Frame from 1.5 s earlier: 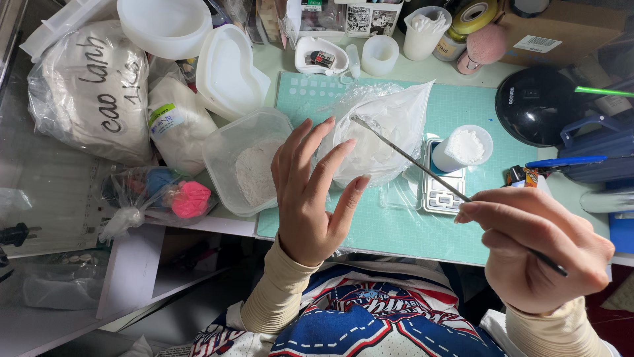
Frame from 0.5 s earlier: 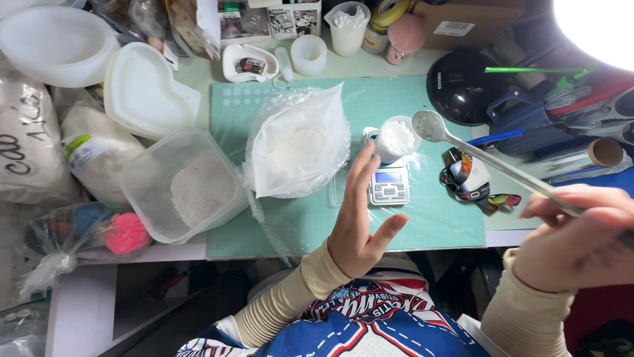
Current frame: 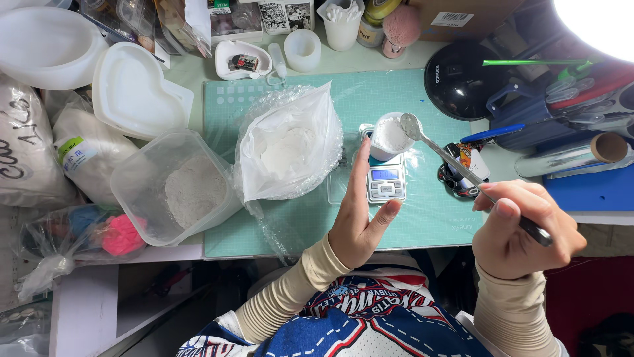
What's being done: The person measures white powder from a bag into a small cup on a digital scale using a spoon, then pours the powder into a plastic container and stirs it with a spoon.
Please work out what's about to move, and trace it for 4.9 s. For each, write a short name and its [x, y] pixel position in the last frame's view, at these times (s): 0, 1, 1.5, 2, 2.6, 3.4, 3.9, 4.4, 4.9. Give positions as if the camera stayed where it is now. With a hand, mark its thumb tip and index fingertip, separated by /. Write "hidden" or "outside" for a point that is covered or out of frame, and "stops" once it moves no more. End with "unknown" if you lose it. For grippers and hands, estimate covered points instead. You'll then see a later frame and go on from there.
long metal spoon: [468, 175] [475, 172] [474, 171] [485, 162] [495, 167] [488, 171] [485, 169] [492, 171] [490, 170]
right hand: [510, 190]/[494, 185] [520, 184]/[501, 178] [526, 183]/[499, 184] [547, 169]/[512, 174] [561, 173]/[522, 180] [547, 194]/[514, 182] [546, 195]/[515, 183] [557, 195]/[520, 185] [555, 194]/[521, 184]

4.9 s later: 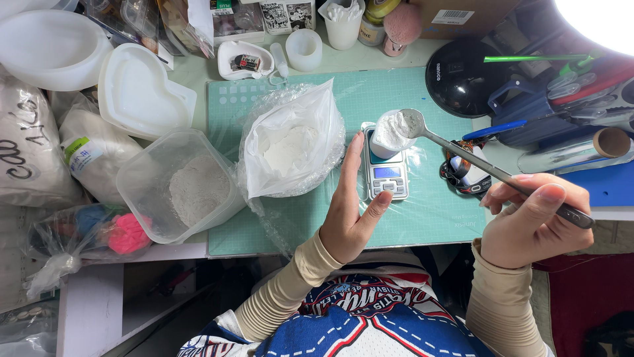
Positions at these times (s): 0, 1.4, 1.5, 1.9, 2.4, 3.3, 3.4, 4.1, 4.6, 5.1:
long metal spoon: [490, 169] [489, 170] [492, 170] [490, 171] [491, 176] [491, 175] [492, 175] [484, 171] [497, 167] [505, 139]
left hand: [387, 197]/[356, 140] [386, 198]/[355, 140] [386, 198]/[355, 139] [386, 197]/[354, 139] [386, 197]/[353, 140] [386, 198]/[353, 140] [386, 197]/[353, 140] [385, 199]/[353, 140] [387, 204]/[354, 141] [286, 266]/[267, 220]
right hand: [555, 192]/[521, 182] [554, 199]/[523, 189] [556, 200]/[525, 190] [558, 201]/[526, 191] [563, 211]/[533, 197] [558, 208]/[534, 196] [559, 209]/[535, 197] [547, 203]/[519, 191] [570, 201]/[535, 195] outside/[569, 183]

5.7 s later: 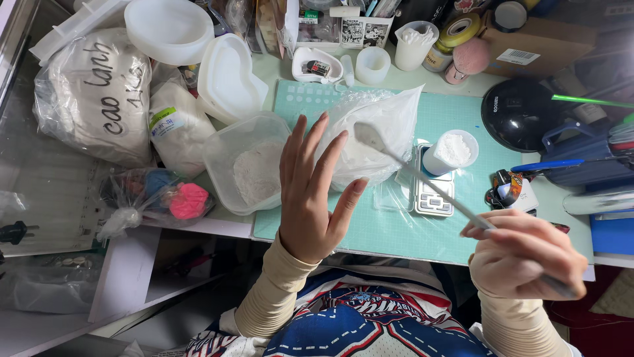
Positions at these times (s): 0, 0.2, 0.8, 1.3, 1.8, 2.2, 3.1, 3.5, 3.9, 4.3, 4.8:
long metal spoon: [456, 203] [448, 205] [508, 197] [436, 201] [410, 216] [413, 218] [274, 11] [213, 15] [238, 149] [231, 155] [231, 155]
left hand: [363, 180]/[342, 134] [361, 179]/[340, 132] [373, 191]/[335, 132] [349, 194]/[313, 119] [408, 242]/[369, 137] [414, 229]/[375, 136] [201, 200]/[198, 183] [181, 212]/[153, 148] [239, 210]/[191, 139] [232, 206]/[171, 146] [163, 251]/[132, 200]
right hand: [536, 238]/[517, 227] [518, 261]/[505, 228] [583, 213]/[547, 203] [480, 286]/[483, 254] [420, 271]/[422, 259] [426, 274]/[428, 261] outside [170, 16]/[206, 11] [198, 155]/[217, 141] [219, 130]/[189, 98] [462, 182]/[506, 135]

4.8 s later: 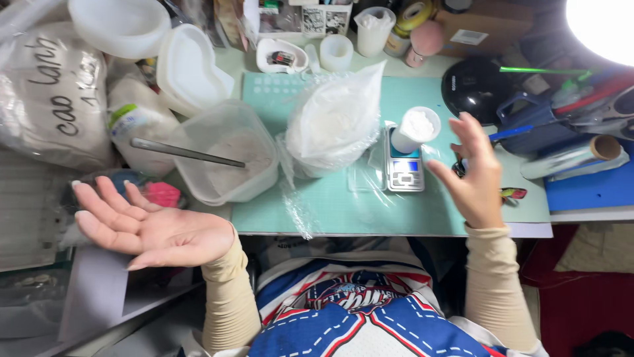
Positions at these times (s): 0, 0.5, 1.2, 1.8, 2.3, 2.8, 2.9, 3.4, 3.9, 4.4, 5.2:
long metal spoon: [196, 156] [196, 156] [196, 156] [196, 156] [193, 160] [189, 155] [187, 155] [170, 152] [168, 151] [164, 149] [161, 155]
small translucent measuring cup: [416, 130] [417, 125] [423, 126] [450, 100] [239, 130] [233, 132] [230, 136] [232, 153] [229, 155] [219, 152] [224, 136]
left hand: [131, 260]/[91, 210] [139, 259]/[97, 215] [145, 239]/[110, 199] [172, 219]/[106, 175] [174, 149]/[169, 134] [166, 143]/[164, 128] [166, 142]/[161, 127] [160, 142]/[151, 119] [159, 141]/[150, 119] [159, 141]/[156, 122] [157, 142]/[140, 121]
right hand: [427, 160]/[462, 112] [403, 154]/[424, 111] [410, 140]/[421, 115] [418, 137]/[445, 75] [246, 161]/[246, 104] [245, 149]/[235, 105] [243, 152]/[227, 111] [255, 150]/[240, 128] [251, 151]/[226, 133] [231, 140]/[235, 134] [228, 134]/[224, 134]

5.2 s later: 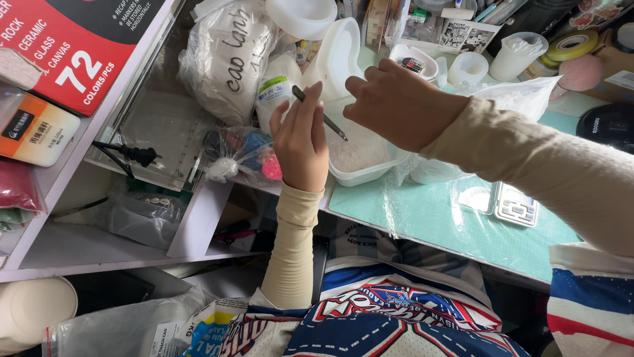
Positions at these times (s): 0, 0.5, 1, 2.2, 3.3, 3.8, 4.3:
long metal spoon: [324, 117] [318, 117] [318, 116] [307, 111] stops
small translucent measuring cup: [370, 116] [384, 105] [390, 99] [390, 109] [375, 112] [349, 103] [612, 172]
left hand: [319, 106]/[317, 85] [327, 123]/[316, 97] [326, 128]/[317, 97] [382, 148]/[339, 92] [382, 130]/[371, 91] [358, 96]/[326, 83] [497, 223]/[503, 208]
right hand: [371, 115]/[367, 114] [393, 134]/[360, 100] [393, 136]/[364, 119] [393, 141]/[367, 118] [370, 156]/[371, 125] [429, 155]/[412, 126] [569, 195]/[593, 140]

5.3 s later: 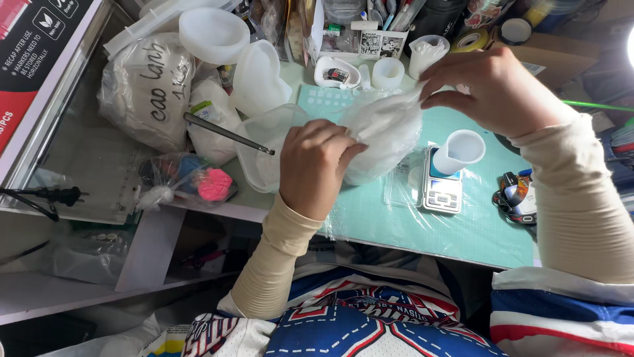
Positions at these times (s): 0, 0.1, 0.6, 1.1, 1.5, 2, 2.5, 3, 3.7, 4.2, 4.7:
clear zip bag of white powder: [381, 134] [380, 135] [376, 134] [391, 133] [385, 136] [379, 137] [377, 138] [370, 139] [367, 144] [360, 148] [368, 140]
left hand: [365, 145]/[356, 141] [355, 137]/[348, 138] [350, 134]/[338, 128] [397, 134]/[391, 111] [386, 123]/[375, 119] [368, 122]/[357, 119] [365, 126]/[357, 121] [345, 128]/[337, 127] [352, 129]/[344, 127] [336, 134]/[327, 133] [333, 132]/[325, 132]
right hand: [424, 103]/[420, 91] [422, 102]/[424, 90] [433, 93]/[434, 69] [433, 96]/[434, 70] [422, 98]/[421, 86] [418, 99]/[413, 89] [402, 108]/[400, 98] [389, 111]/[391, 101] [371, 124]/[373, 113] [355, 130]/[357, 120] [389, 115]/[391, 106]

